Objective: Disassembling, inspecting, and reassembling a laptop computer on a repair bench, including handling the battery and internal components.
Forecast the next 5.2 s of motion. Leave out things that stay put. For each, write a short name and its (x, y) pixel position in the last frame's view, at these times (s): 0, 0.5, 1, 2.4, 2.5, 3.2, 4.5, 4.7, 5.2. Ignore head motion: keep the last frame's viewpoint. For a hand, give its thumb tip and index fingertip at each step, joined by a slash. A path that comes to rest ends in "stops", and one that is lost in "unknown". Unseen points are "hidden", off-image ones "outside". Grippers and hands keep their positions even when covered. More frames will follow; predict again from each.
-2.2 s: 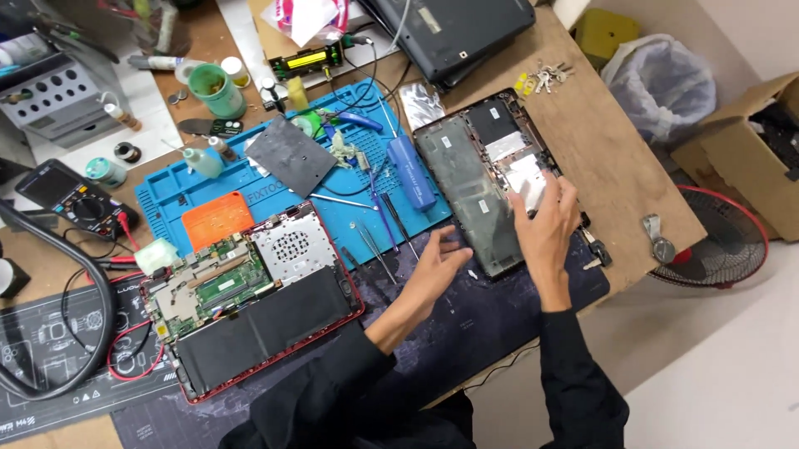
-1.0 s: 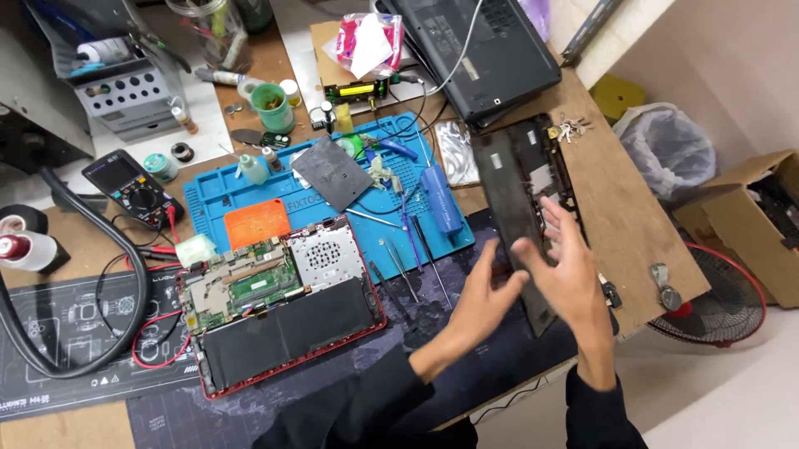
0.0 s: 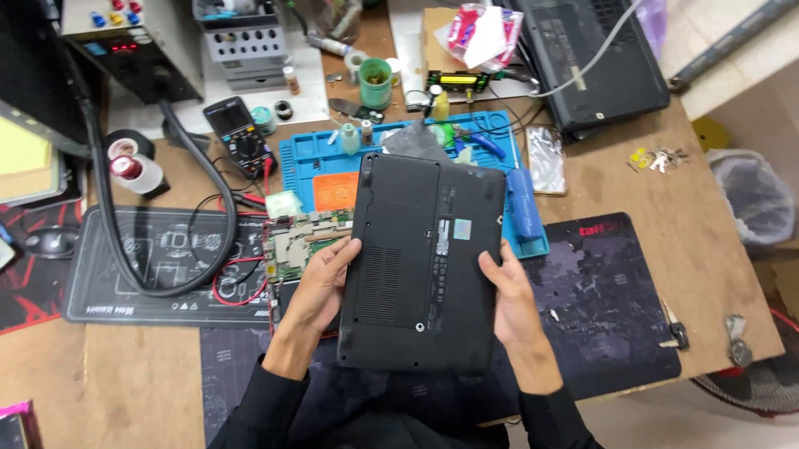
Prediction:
black laptop bottom case: (427, 262) (392, 274) (382, 283) (421, 271) (421, 271) (422, 299) (353, 269) stops
black laptop access panel: (396, 243) (361, 257) (392, 249) (575, 260) stops
left hand: (358, 246)/(368, 235) (330, 260)/(344, 256) (323, 267)/(332, 265) (359, 239)/(373, 250) (361, 239)/(375, 249) (380, 244)/(392, 261) (269, 292)/(260, 272) stops
right hand: (483, 252)/(482, 230) (426, 252)/(432, 234) (415, 257)/(420, 243) (595, 255)/(608, 239) (593, 254)/(605, 241) (469, 222)/(466, 205) (431, 259)/(440, 241) (433, 258)/(443, 241) (431, 267)/(440, 235)

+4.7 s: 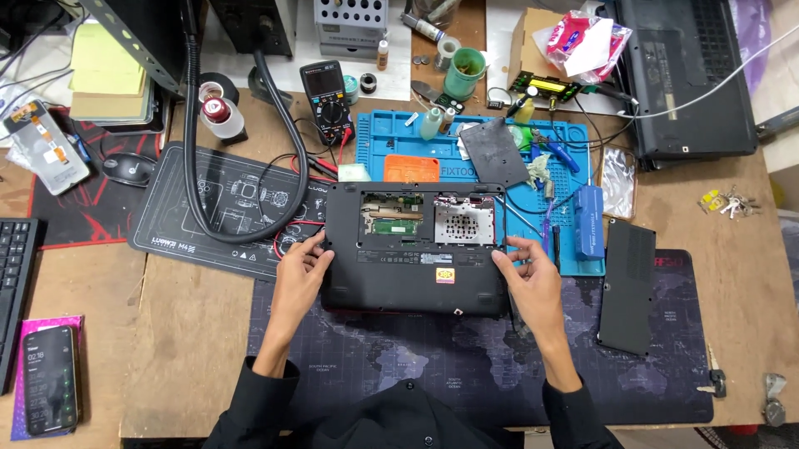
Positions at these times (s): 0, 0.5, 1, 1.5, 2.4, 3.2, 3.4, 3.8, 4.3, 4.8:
left hand: (329, 256)/(324, 235) (326, 252)/(325, 234) (323, 247)/(325, 232) (332, 253)/(325, 235) (330, 253)/(326, 234) (329, 254)/(326, 237) (326, 254)/(325, 237) (329, 252)/(325, 236) (333, 254)/(326, 238) (339, 238)/(324, 227)
right hand: (496, 256)/(508, 242) (504, 264)/(515, 234) (483, 319)/(483, 247) (509, 275)/(521, 231) (501, 273)/(506, 246) (503, 272)/(509, 243) (510, 273)/(516, 237) (512, 270)/(517, 237) (522, 276)/(523, 258) (524, 278)/(529, 266)

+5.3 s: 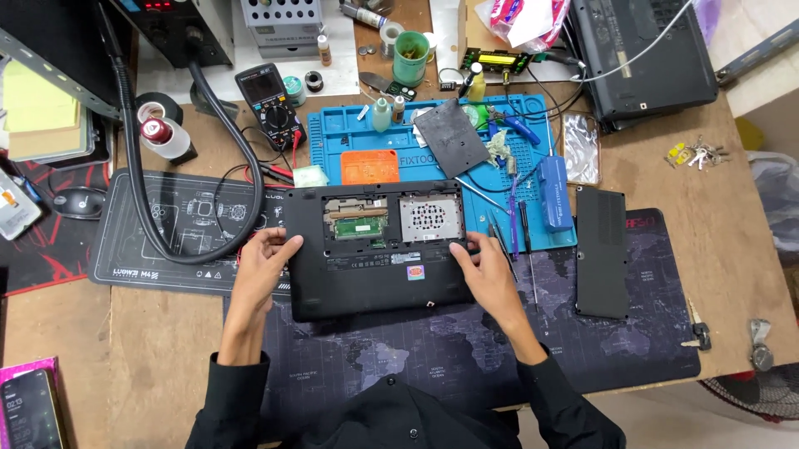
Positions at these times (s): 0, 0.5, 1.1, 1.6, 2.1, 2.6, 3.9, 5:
black laptop bottom case: (380, 251) (381, 218) (378, 225) (386, 262) (374, 252) (379, 254) (377, 230) (383, 268)
red laptop with exposed motherboard: (378, 242) (379, 211) (375, 216) (380, 254) (370, 248) (383, 248) (380, 224) (382, 258)
left hand: (300, 238)/(284, 231) (282, 236)/(265, 216) (292, 234)/(252, 185) (306, 275)/(295, 254) (300, 265)/(329, 239) (455, 254)/(446, 226) (313, 242)/(238, 195) (298, 286)/(305, 270)
right hand: (452, 247)/(466, 238) (487, 219)/(490, 200) (450, 232)/(506, 169) (325, 275)/(324, 249) (372, 267)/(380, 226) (464, 253)/(462, 229) (467, 237)/(460, 233) (467, 267)/(457, 261)

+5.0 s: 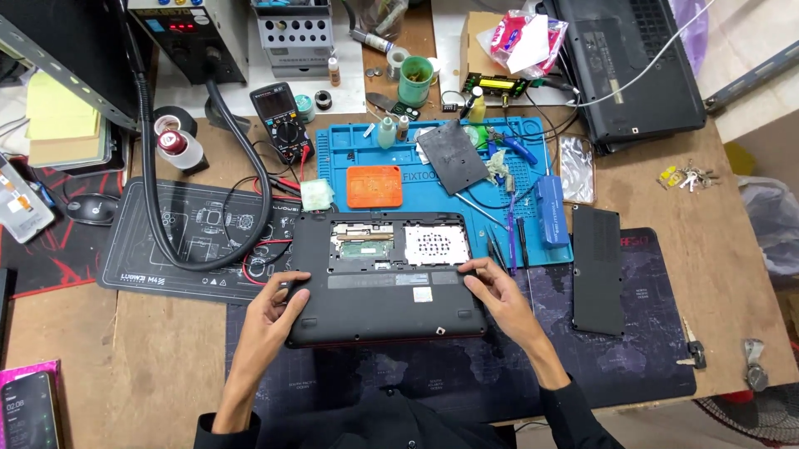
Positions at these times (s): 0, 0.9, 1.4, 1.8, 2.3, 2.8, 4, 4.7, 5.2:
black laptop bottom case: (387, 278) (397, 224) (388, 226) (389, 227) (401, 229) (386, 253) (382, 279) stops
red laptop with exposed motherboard: (387, 268) (397, 235) (388, 241) (389, 242) (400, 243) (386, 260) (381, 267) stops
black-handled precision screwdriver: (524, 256) (524, 256) (524, 256) (524, 256) (524, 256) (524, 256) (524, 256) (550, 251) (560, 250)
left hand: (305, 294)/(312, 279) (308, 243)/(290, 214) (380, 250)/(386, 225) (372, 244)/(393, 229) (329, 246)/(318, 231) (315, 288)/(287, 239) (326, 302)/(306, 274) (446, 320)/(456, 293) (485, 314)/(487, 292)
right hand: (468, 279)/(458, 274) (475, 250)/(492, 211) (404, 248)/(400, 231) (401, 248)/(402, 231) (471, 245)/(481, 231) (473, 267)/(478, 236) (488, 280)/(491, 267) (523, 262)/(529, 243) (521, 270)/(516, 248)

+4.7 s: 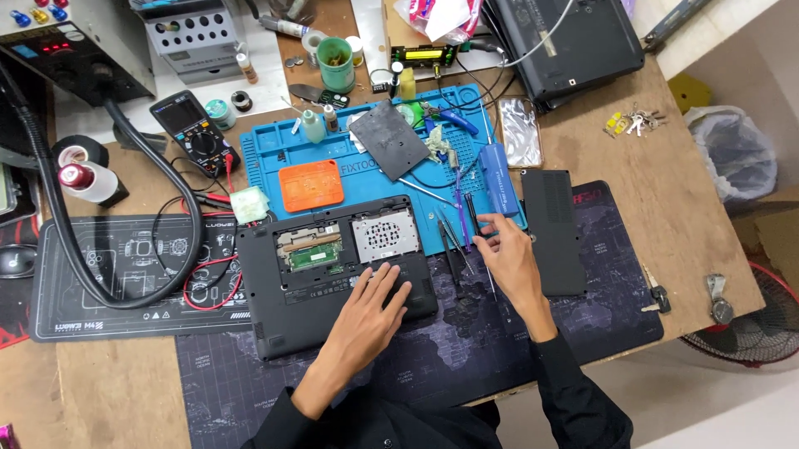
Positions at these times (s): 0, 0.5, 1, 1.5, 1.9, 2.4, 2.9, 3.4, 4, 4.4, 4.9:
black-handled precision screwdriver: (478, 231) (471, 232) (330, 237) (224, 239) (239, 231) (263, 203) (262, 202) (177, 183) (43, 226) (20, 255) (175, 238)
left hand: (404, 311)/(409, 283) (434, 302)/(436, 277) (366, 267)/(371, 269) (274, 242)/(266, 224) (275, 198)/(275, 193) (277, 161)/(276, 163) (276, 158)/(273, 163) (280, 212)/(271, 207) (270, 244)/(264, 239) (270, 251)/(263, 247) (294, 250)/(288, 245)
right hand: (475, 238)/(479, 217) (467, 249)/(460, 227) (388, 232)/(384, 229) (356, 232)/(346, 224) (320, 264)/(327, 251) (320, 263)/(328, 249) (324, 264)/(324, 244) (366, 228)/(368, 225) (356, 221)/(362, 212) (351, 223)/(357, 212) (382, 218)/(407, 197)

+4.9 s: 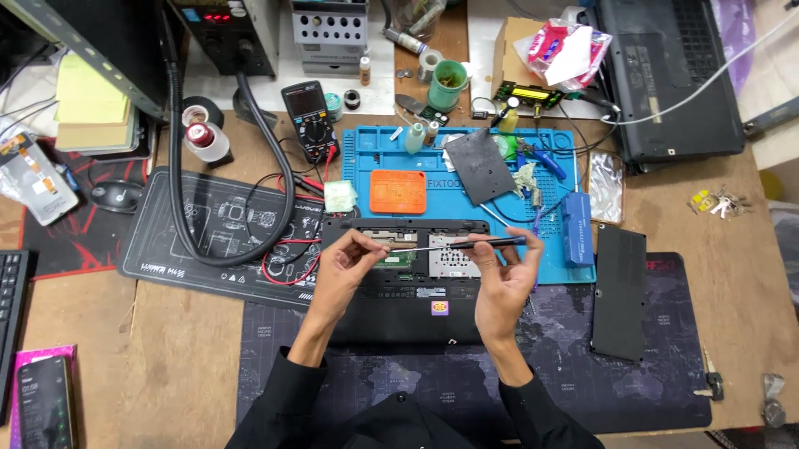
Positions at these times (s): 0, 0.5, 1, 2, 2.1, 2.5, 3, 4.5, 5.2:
black-handled precision screwdriver: (459, 244) (554, 227) (528, 207) (515, 208) (513, 203) (460, 219) (414, 237) (420, 237) (433, 224)
left hand: (387, 253)/(382, 246) (474, 259)/(474, 229) (469, 252)/(475, 231) (467, 254)/(477, 231) (468, 255)/(476, 232) (435, 234)/(442, 226) (373, 171)/(373, 169) (375, 163)/(377, 161) (358, 203)/(356, 217)
right hand: (482, 243)/(510, 230) (564, 230)/(602, 228) (530, 210)/(550, 198) (519, 200)/(533, 193) (506, 200)/(527, 182) (465, 230)/(461, 209) (422, 248)/(415, 232) (423, 243)/(418, 230) (439, 232)/(430, 220)

